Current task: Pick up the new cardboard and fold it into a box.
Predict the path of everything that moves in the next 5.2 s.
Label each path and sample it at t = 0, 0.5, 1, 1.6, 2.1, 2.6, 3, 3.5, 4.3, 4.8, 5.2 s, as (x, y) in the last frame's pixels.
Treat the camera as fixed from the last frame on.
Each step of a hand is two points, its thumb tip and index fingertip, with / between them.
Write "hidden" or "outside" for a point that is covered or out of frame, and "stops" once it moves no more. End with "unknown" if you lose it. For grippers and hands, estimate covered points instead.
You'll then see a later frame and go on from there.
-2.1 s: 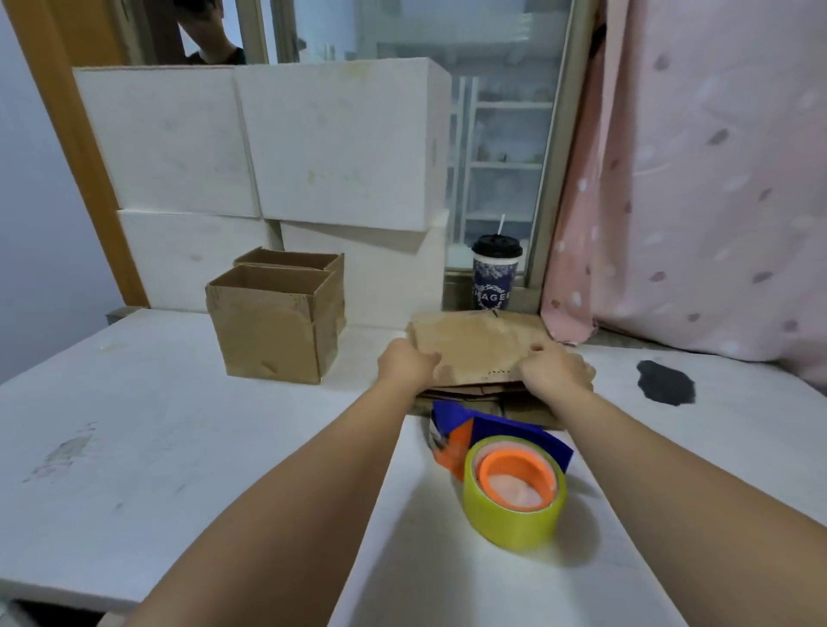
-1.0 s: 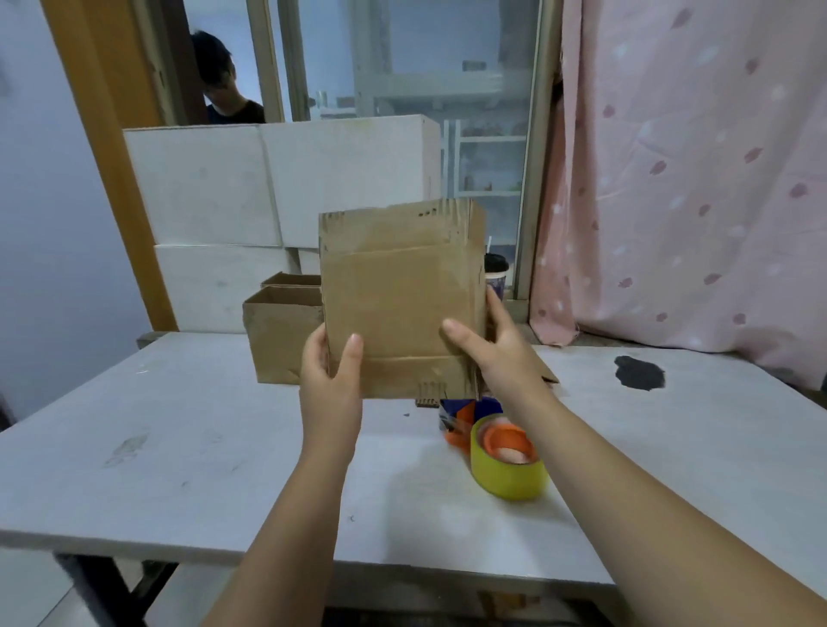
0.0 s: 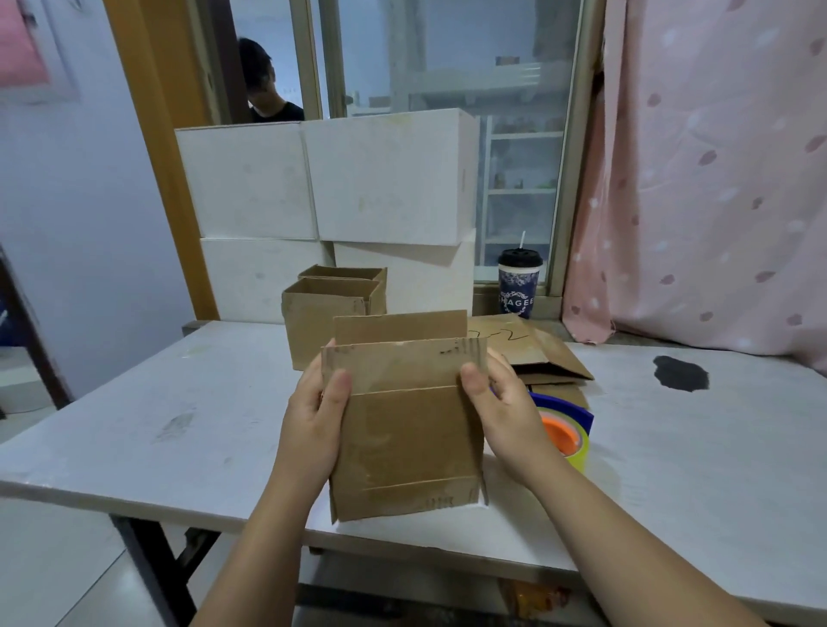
brown cardboard box: (404, 420) (403, 435) (400, 353) (380, 385) (388, 431) (388, 441) (391, 440) (392, 437) (399, 443) stops
blue and orange tape dispenser with yellow roll: (561, 429) (561, 429) (561, 429) (561, 429) (561, 429) (561, 429) (561, 429) (561, 429) (561, 429) (533, 436) (529, 400)
left hand: (341, 355)/(357, 340) (326, 360)/(349, 350) (278, 341)/(334, 358) (331, 419)/(343, 402) (321, 419)/(342, 411) (328, 370)/(333, 402) (324, 392)/(337, 367) (357, 393)/(309, 339) (408, 416)/(402, 401) (404, 419)/(402, 403) (405, 411)/(404, 404)
right hand: (453, 359)/(441, 343) (441, 360)/(434, 348) (376, 387)/(367, 382) (420, 375)/(449, 326) (408, 469)/(456, 348) (435, 393)/(439, 370) (417, 367)/(423, 328) (438, 385)/(436, 362) (491, 364)/(486, 353) (528, 433)/(540, 427) (525, 399)/(526, 407)

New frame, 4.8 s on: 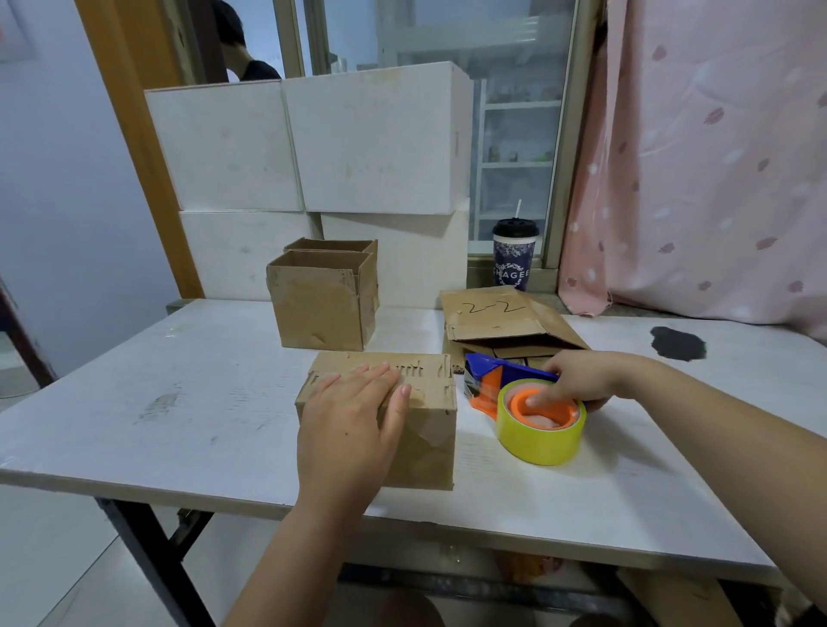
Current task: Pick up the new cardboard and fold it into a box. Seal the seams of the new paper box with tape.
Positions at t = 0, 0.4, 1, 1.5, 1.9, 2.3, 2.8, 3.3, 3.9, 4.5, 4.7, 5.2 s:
brown cardboard box: (392, 419) (393, 418) (418, 407) (442, 400) stops
blue and orange tape dispenser with yellow roll: (530, 408) (528, 371) (514, 316) (468, 288) (446, 275) (446, 277) (423, 283) (393, 275) (386, 278) (374, 288) (326, 288) (323, 300)
left hand: (396, 393)/(393, 378) (396, 385)/(395, 378) (429, 377)/(422, 372) (437, 309)/(426, 284) (427, 277)/(409, 278) (403, 298)/(407, 299) (372, 309)/(377, 311) (364, 326)/(370, 331) (355, 326)/(369, 341) (361, 334)/(369, 370) (364, 334)/(365, 372) (374, 333)/(386, 331)
right hand: (524, 406)/(536, 400) (521, 371)/(522, 379) (541, 283)/(507, 303) (486, 267)/(489, 243) (474, 279)/(467, 243) (475, 282)/(471, 243) (447, 277)/(438, 241) (447, 280)/(450, 238) (455, 285)/(465, 242) (440, 295)/(455, 245) stops

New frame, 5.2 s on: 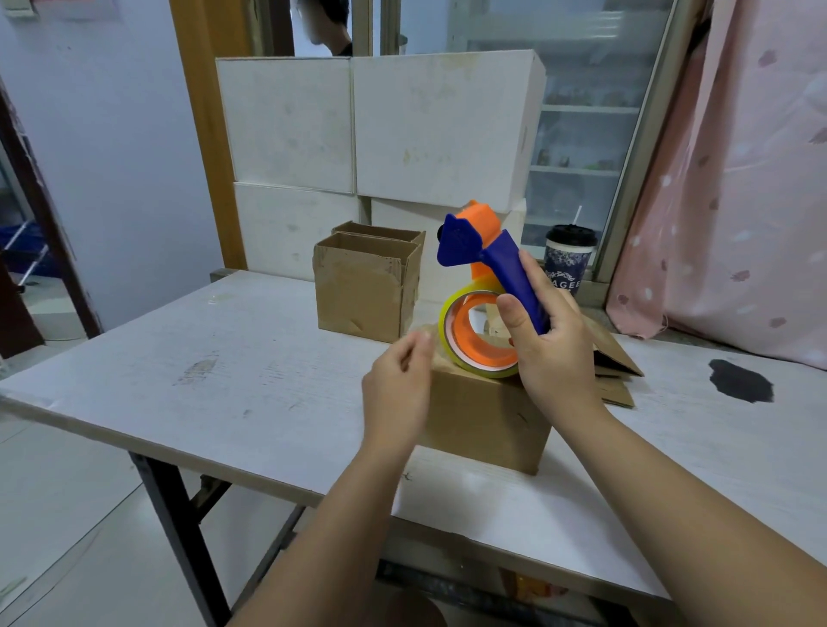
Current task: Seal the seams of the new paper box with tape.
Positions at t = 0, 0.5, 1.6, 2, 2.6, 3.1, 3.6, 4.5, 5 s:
brown cardboard box: (478, 406) (479, 407) (494, 405) (496, 401) stops
blue and orange tape dispenser with yellow roll: (483, 293) (485, 292) (506, 295) (525, 306) (550, 302) (570, 312) (573, 308) (589, 312) (613, 332)
left hand: (422, 328)/(433, 327) (491, 369)/(442, 310) (499, 366)/(460, 336) (495, 367)/(466, 323) stops
right hand: (503, 296)/(527, 247) (501, 290)/(522, 241) (514, 289)/(517, 233) (517, 297)/(498, 240) (553, 297)/(559, 242) (572, 301)/(555, 246) (581, 306)/(579, 245) (607, 291)/(591, 249) (631, 305)/(616, 265)

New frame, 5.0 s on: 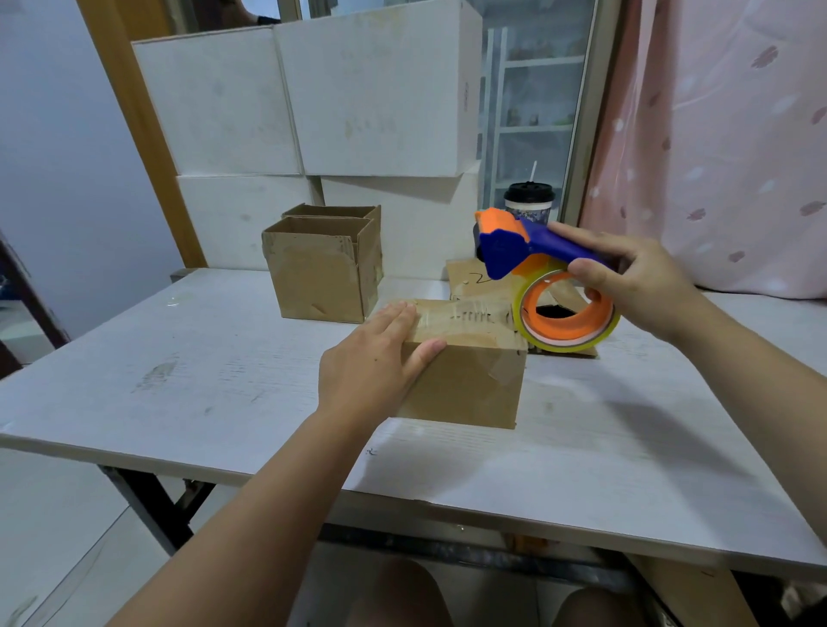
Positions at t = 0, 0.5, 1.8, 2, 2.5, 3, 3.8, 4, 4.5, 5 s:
brown cardboard box: (454, 366) (453, 366) (437, 357) (423, 356) (393, 359) (387, 359) (366, 358) (365, 358) (357, 356) (354, 355)
blue and orange tape dispenser with yellow roll: (550, 283) (563, 297) (549, 337) (539, 338) (510, 333) (513, 335) (508, 342) (517, 335) (521, 370) (508, 362)
left hand: (441, 337)/(417, 299) (441, 338)/(420, 298) (526, 352)/(480, 310) (505, 351)/(473, 317) (459, 352)/(447, 316) (448, 349)/(441, 313) (415, 348)/(419, 307) (414, 350)/(418, 309) (402, 347)/(409, 305) (427, 370)/(418, 313)
right hand: (564, 254)/(547, 215) (582, 274)/(572, 238) (557, 330)/(561, 282) (550, 337)/(536, 287) (506, 332)/(502, 271) (510, 350)/(502, 275) (505, 360)/(491, 284) (528, 340)/(514, 269) (511, 386)/(480, 313) (465, 348)/(444, 313)

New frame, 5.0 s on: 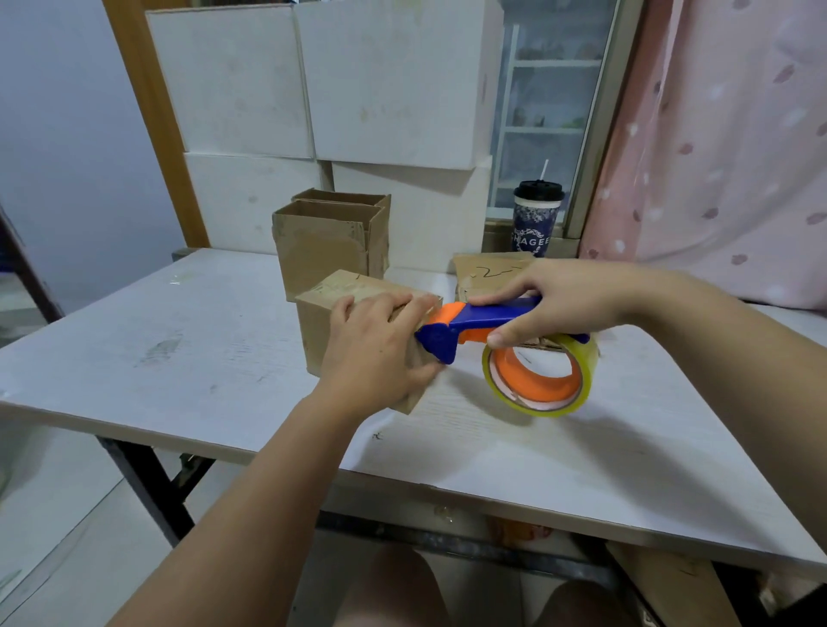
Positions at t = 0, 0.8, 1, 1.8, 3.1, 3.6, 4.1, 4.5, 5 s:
brown cardboard box: (366, 339) (366, 325) (371, 323) stops
blue and orange tape dispenser with yellow roll: (521, 352) (518, 317) (517, 337) (542, 400) (547, 405) (545, 380) (542, 352) (540, 327) (550, 324)
left hand: (437, 358)/(430, 302) (437, 344)/(431, 314) (447, 373)/(434, 340) (445, 367)/(445, 366) (455, 347)/(438, 360) (440, 324)/(445, 342) (427, 311)/(440, 278) (420, 336)/(430, 319) (429, 328)/(431, 299)
right hand: (480, 336)/(459, 301) (453, 297)/(476, 300) (463, 318)/(497, 321) (533, 354)/(523, 397) (547, 364)/(500, 386) unknown

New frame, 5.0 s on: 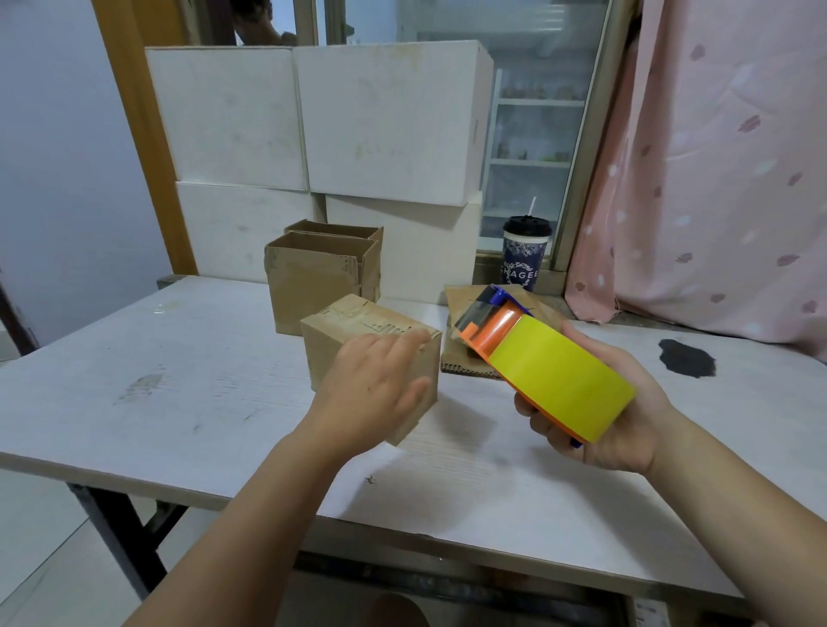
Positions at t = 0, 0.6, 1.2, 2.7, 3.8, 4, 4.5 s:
brown cardboard box: (370, 363) (417, 364) (411, 377) stops
blue and orange tape dispenser with yellow roll: (545, 366) (514, 324) (441, 289) (440, 290) (416, 300) (415, 301) (406, 302)
left hand: (424, 369)/(426, 337) (388, 370)/(438, 349) (422, 260)/(419, 283) (357, 329)/(369, 323) (356, 338)/(371, 358) (364, 338)/(370, 355) (346, 348)/(353, 322)
right hand: (554, 328)/(506, 371) (541, 281)/(488, 302) (438, 275)/(432, 211) (439, 274)/(435, 220) (408, 299)/(400, 234) (405, 300)/(397, 234) (398, 294)/(391, 233)

